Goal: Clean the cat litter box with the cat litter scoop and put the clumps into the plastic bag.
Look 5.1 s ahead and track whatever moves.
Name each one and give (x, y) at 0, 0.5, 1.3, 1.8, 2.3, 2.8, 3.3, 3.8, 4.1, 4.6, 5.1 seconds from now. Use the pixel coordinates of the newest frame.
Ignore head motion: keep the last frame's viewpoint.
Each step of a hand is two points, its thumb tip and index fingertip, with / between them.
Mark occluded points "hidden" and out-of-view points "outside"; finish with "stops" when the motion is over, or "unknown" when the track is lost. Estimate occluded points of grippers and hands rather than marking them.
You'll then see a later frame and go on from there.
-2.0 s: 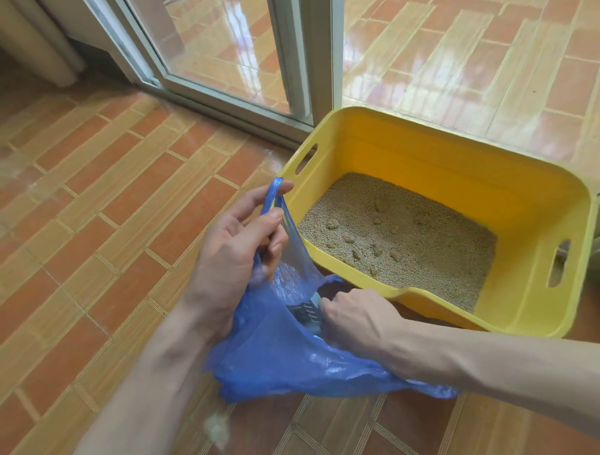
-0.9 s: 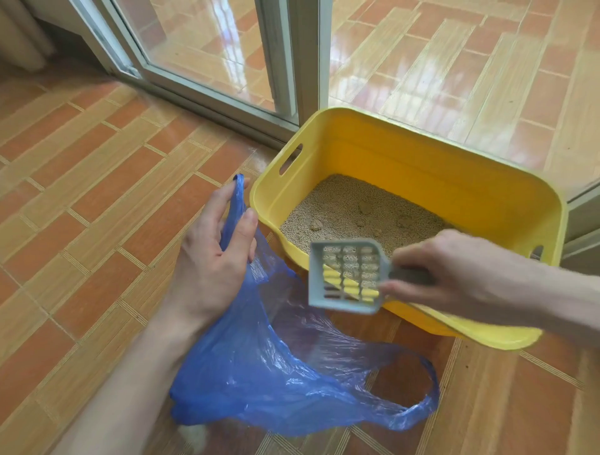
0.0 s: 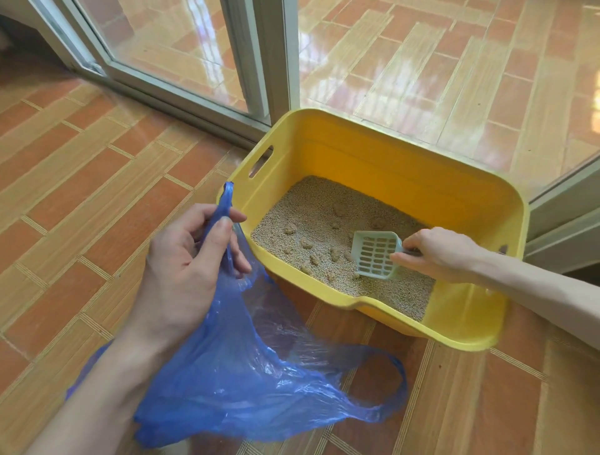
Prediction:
light blue litter scoop: (380, 254) (363, 248) (358, 234) (354, 229) (348, 226) (298, 303) (256, 327) (244, 328) (244, 322) (248, 319) (340, 263)
blue plastic bag: (244, 364) (244, 366) (243, 365) (243, 365) (242, 367) (235, 378) (224, 390) (219, 389) (219, 389) (225, 382) (233, 370)
left hand: (226, 220)/(244, 220) (239, 224)/(256, 228) (229, 216)/(248, 225) (227, 215)/(245, 222) (226, 217)/(244, 217) (220, 222)/(237, 203) (226, 235)/(243, 219) (209, 246)/(229, 230) (203, 244)/(219, 224) (208, 236)/(222, 214) (213, 231)/(229, 211)
right hand: (392, 252)/(409, 263) (375, 245)/(394, 257) (379, 235)/(393, 254) (373, 233)/(389, 253) (370, 230)/(390, 253) (319, 292)/(365, 295) (265, 326)/(293, 328) (268, 309)/(276, 317) (299, 322)/(290, 326) (306, 343)/(301, 333) (360, 257)/(398, 275)

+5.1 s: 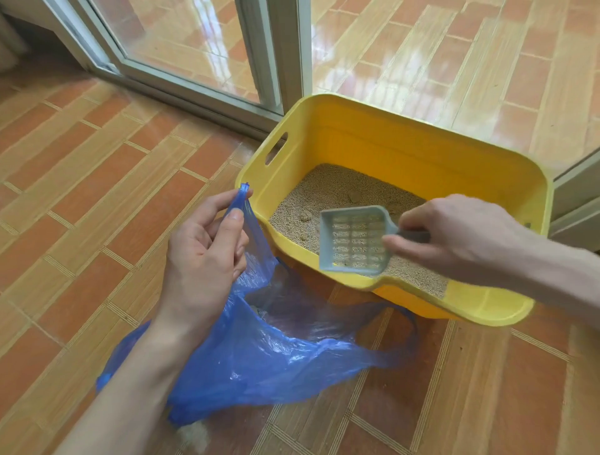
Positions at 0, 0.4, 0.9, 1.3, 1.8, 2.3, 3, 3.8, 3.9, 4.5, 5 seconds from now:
light blue litter scoop: (361, 240) (415, 251) (389, 253) (371, 250) (358, 245) (360, 234) (357, 227) (327, 238) (314, 246) (279, 296) (275, 322)
blue plastic bag: (261, 343) (271, 340) (273, 337) (271, 336) (268, 339) (267, 341) (269, 338) (266, 342) (264, 346) (244, 356) (239, 357)
left hand: (236, 210)/(251, 191) (253, 210)/(269, 193) (257, 211)/(272, 196) (255, 213)/(269, 198) (242, 215)/(258, 197) (240, 213)/(258, 197) (243, 213)/(261, 196) (236, 213)/(254, 197) (233, 213)/(251, 197) (215, 216)/(232, 194) (232, 223)/(250, 200)
right hand: (382, 233)/(421, 250) (427, 244)/(451, 256) (402, 247)/(421, 263) (382, 245)/(399, 262) (371, 243)/(388, 260) (379, 235)/(392, 253) (377, 230)/(385, 250) (358, 235)/(378, 260) (345, 242)/(369, 267) (306, 296)/(351, 309) (289, 322)/(307, 324)

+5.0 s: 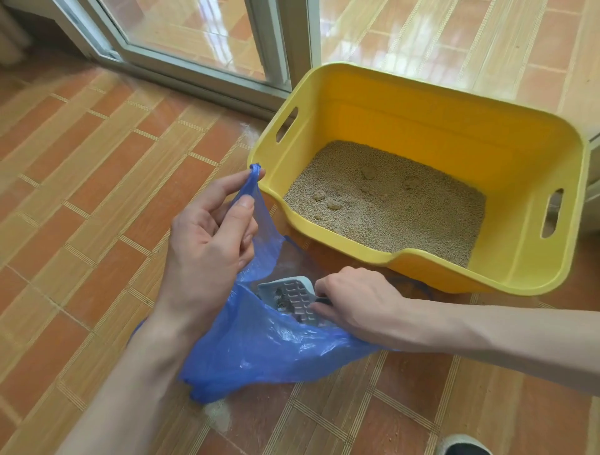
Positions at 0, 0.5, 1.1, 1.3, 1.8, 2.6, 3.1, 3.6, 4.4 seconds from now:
light blue litter scoop: (294, 299) (282, 292) (320, 271) (358, 222) (380, 211) (355, 216) (356, 197) (363, 202) (325, 276)
blue plastic bag: (262, 330) (270, 329) (272, 329) (275, 319) (281, 315) (279, 317) (278, 317) (279, 318) (272, 329)
left hand: (248, 196)/(265, 171) (253, 200)/(269, 175) (256, 200)/(272, 173) (259, 199)/(274, 172) (266, 196)/(286, 189) (262, 192)/(280, 203) (264, 190)/(284, 198) (267, 191)/(285, 198) (252, 192)/(273, 199)
right hand: (308, 300)/(326, 301) (335, 290)/(332, 295) (338, 266)/(370, 265) (382, 219)/(427, 232) (396, 207)/(412, 211) (369, 217)/(393, 234) (372, 202)/(381, 226) (382, 206)/(391, 231) (350, 277)/(385, 295)

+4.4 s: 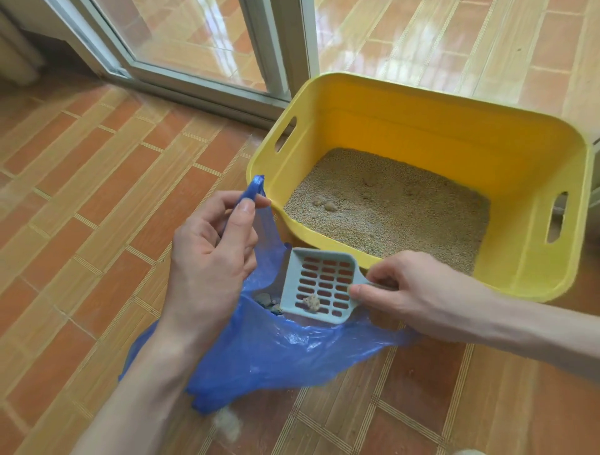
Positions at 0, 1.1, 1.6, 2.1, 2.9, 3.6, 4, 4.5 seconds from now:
light blue litter scoop: (323, 284) (295, 296) (336, 265) (456, 171) (422, 182) (394, 203) (390, 207) (391, 207)
blue plastic bag: (267, 340) (266, 341) (270, 335) (274, 335) (281, 327) (278, 330) stops
left hand: (247, 203)/(267, 209) (250, 208)/(273, 211) (255, 198)/(278, 201) (261, 204)/(282, 206) (273, 210)/(292, 212) (266, 212)/(287, 213) (269, 208)/(288, 210) (272, 208)/(291, 210)
right hand: (348, 286)/(384, 303) (324, 302)/(347, 307) (355, 259)/(384, 257) (468, 151)/(507, 157) (438, 156)/(463, 164) (411, 192)/(436, 205) (408, 194)/(436, 208) (409, 196)/(434, 210)

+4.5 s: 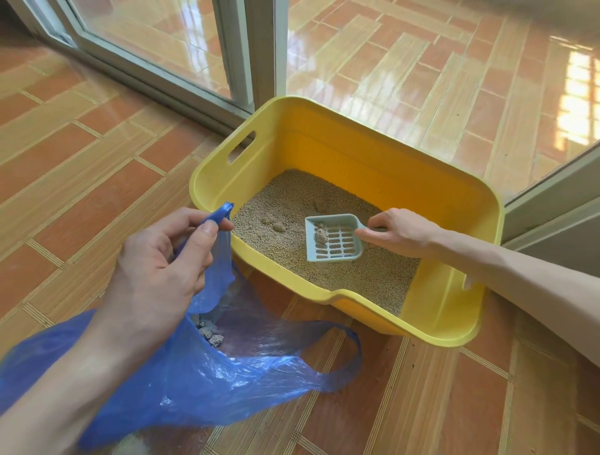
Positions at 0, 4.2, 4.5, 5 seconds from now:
light blue litter scoop: (337, 237) hidden (276, 271) (355, 192)
blue plastic bag: (191, 368) (173, 376) (179, 368) (176, 369)
left hand: (209, 226)/(231, 231) (178, 217)/(203, 221) (175, 216)/(201, 220) (194, 210)/(217, 214)

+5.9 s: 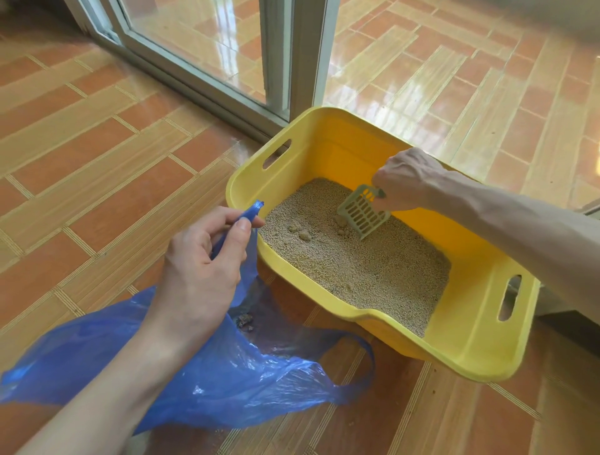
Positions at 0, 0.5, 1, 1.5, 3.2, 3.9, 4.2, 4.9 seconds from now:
light blue litter scoop: (365, 210) (354, 221) (351, 227) (360, 229) (260, 326) (248, 322) (243, 321) (337, 262)
blue plastic bag: (214, 366) (214, 367) (221, 367) (223, 379) (199, 409) (191, 403) (194, 399) (206, 388)
left hand: (241, 221)/(261, 226) (234, 220)/(255, 222) (237, 223)/(258, 227) (258, 222)/(276, 230) (207, 232)/(235, 236) (195, 239)/(220, 241) (197, 240)/(223, 243) (213, 234)/(234, 238)
right hand: (378, 194)/(392, 193) (364, 211)/(378, 213) (369, 223)/(386, 233) (381, 226)/(395, 239) (266, 319)/(291, 309) unknown

